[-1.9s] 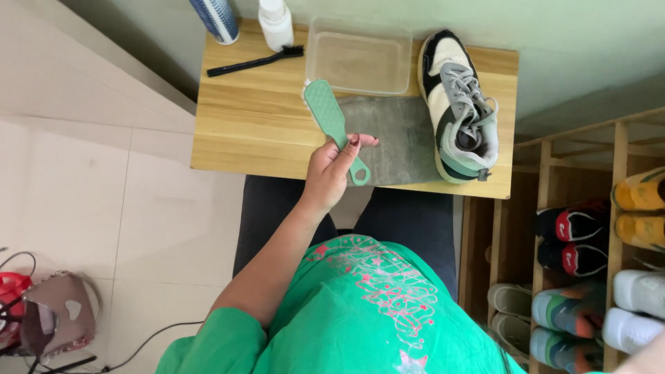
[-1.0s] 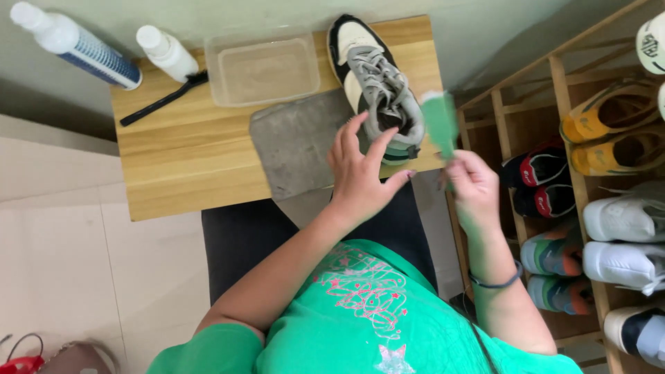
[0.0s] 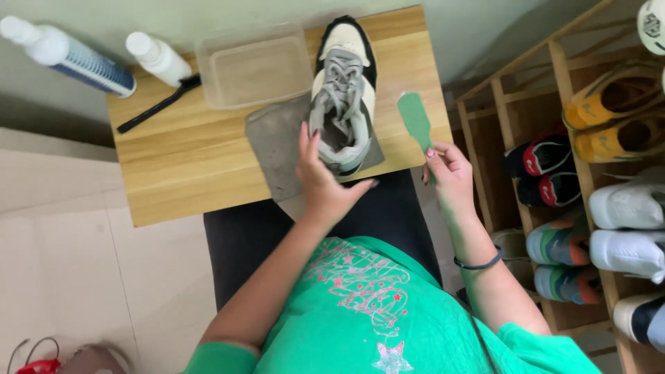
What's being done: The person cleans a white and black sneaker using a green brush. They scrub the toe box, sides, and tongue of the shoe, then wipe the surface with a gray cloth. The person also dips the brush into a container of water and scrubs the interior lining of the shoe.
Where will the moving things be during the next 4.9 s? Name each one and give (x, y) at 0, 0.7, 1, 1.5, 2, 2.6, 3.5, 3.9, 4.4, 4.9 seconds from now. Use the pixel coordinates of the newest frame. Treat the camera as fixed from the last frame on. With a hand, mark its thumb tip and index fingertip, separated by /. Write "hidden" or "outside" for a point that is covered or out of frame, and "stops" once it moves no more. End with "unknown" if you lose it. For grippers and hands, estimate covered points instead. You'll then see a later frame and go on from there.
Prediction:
green shoe brush: (420, 129) (411, 110) (414, 99) (391, 112) (375, 97) (383, 82) (487, 61) (506, 58) (510, 76) (386, 119)
white and black sneaker: (342, 98) (326, 133) (309, 143) (268, 160) (219, 176) (209, 184) (187, 189) (211, 181) (216, 167) (216, 167)
gray cloth: (286, 148) (286, 148) (286, 148) (286, 148) (311, 150) (313, 149) (363, 133) (383, 125) (384, 123) (344, 132)
left hand: (372, 185)/(316, 134) (327, 197)/(245, 156) (290, 214)/(202, 172) (249, 231)/(158, 189) (208, 243)/(110, 210) (199, 250)/(99, 216) (178, 248)/(85, 228) (195, 238)/(122, 194) (152, 228)/(66, 207) (175, 223)/(64, 228)
right hand: (428, 150)/(423, 143) (421, 131)/(421, 124) (425, 119)/(423, 117) (391, 140)/(391, 137) (361, 149)/(382, 135) (371, 139)/(383, 124) (430, 116)/(462, 99) (454, 111)/(484, 99) (451, 127)/(485, 118) (363, 157)/(380, 160)

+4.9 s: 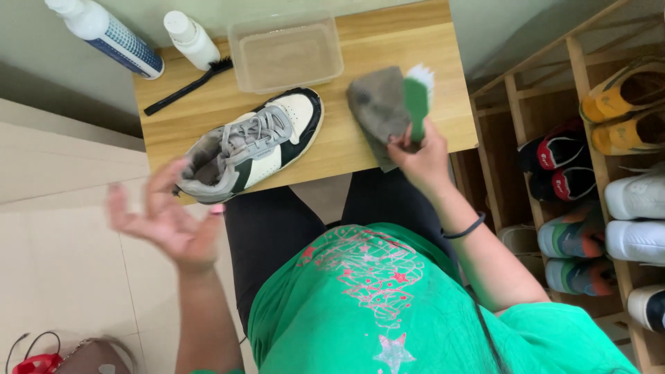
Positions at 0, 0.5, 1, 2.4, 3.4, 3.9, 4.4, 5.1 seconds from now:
green shoe brush: (418, 104) (457, 54) (420, 23) (518, 56) (485, 26) (493, 77) (426, 99) (349, 126)
white and black sneaker: (251, 145) (251, 145) (251, 145) (251, 145) (251, 145) (253, 142) (252, 147) (278, 144)
gray cloth: (380, 112) (386, 118) (389, 118) (438, 102) (410, 40) stops
left hand: (217, 197)/(120, 190) (302, 191)/(277, 155) (287, 191)/(256, 155) (402, 107)/(381, 77) (387, 95)/(378, 63) (205, 158)/(173, 131) (237, 151)/(197, 121) (274, 164)/(235, 118)
right hand: (391, 142)/(410, 145) (422, 109)/(442, 100) (401, 92)/(418, 72) (471, 108)/(493, 99) (468, 60)/(474, 63) (496, 103)/(481, 103) (440, 120)/(426, 122) (364, 153)/(368, 140)

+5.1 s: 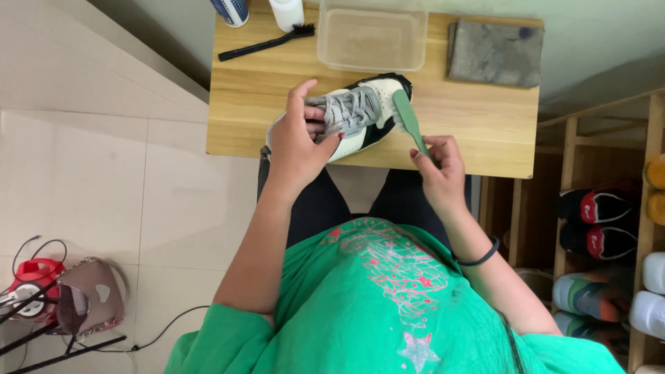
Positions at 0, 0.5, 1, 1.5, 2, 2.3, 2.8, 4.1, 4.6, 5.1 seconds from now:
green shoe brush: (409, 122) (397, 150) (401, 156) (405, 149) (451, 97) (433, 97) (465, 67) (400, 45) stops
white and black sneaker: (341, 119) (365, 118) (367, 118) (367, 117) (367, 122) (366, 126) (365, 126) (363, 130) stops
left hand: (334, 137)/(313, 81) (362, 141)/(325, 77) (362, 144)/(329, 81) (356, 148)/(330, 82) (355, 154)/(340, 91) (357, 154)/(346, 96) (362, 154)/(350, 102) (312, 139)/(303, 124) (317, 47)/(316, 45) (325, 77)/(327, 84)
right hand: (417, 151)/(424, 140) (400, 178)/(407, 169) (403, 181)/(408, 176) (410, 176)/(413, 174) (452, 127)/(457, 122) (436, 126)/(440, 120) (469, 99)/(474, 90) (489, 110)/(491, 99) (479, 139)/(472, 142) (493, 144)/(488, 151)

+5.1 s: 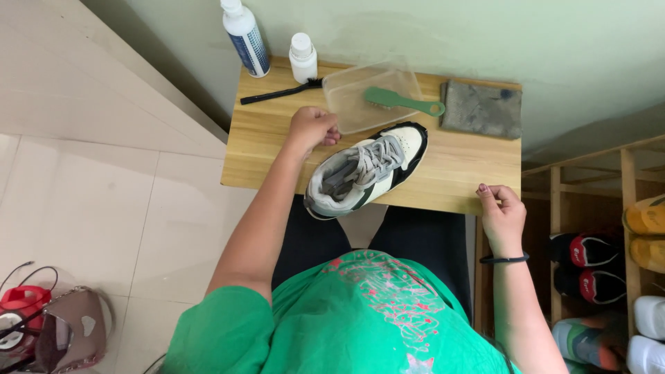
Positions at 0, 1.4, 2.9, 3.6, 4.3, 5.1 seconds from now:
green shoe brush: (400, 101) (301, 122) (297, 108) (307, 111) (314, 104) (314, 100)
clear plastic container: (372, 97) (272, 125) (265, 120) stops
left hand: (335, 121)/(336, 127) (242, 165)/(242, 166) (239, 158)/(246, 168) (233, 156)/(243, 168) (235, 156)/(243, 167) (325, 224)/(297, 201)
right hand: (485, 186)/(481, 192) (461, 181)/(459, 188) (325, 98)/(342, 85) (341, 101)/(345, 108) (349, 97)/(352, 103) (354, 92)/(353, 100)

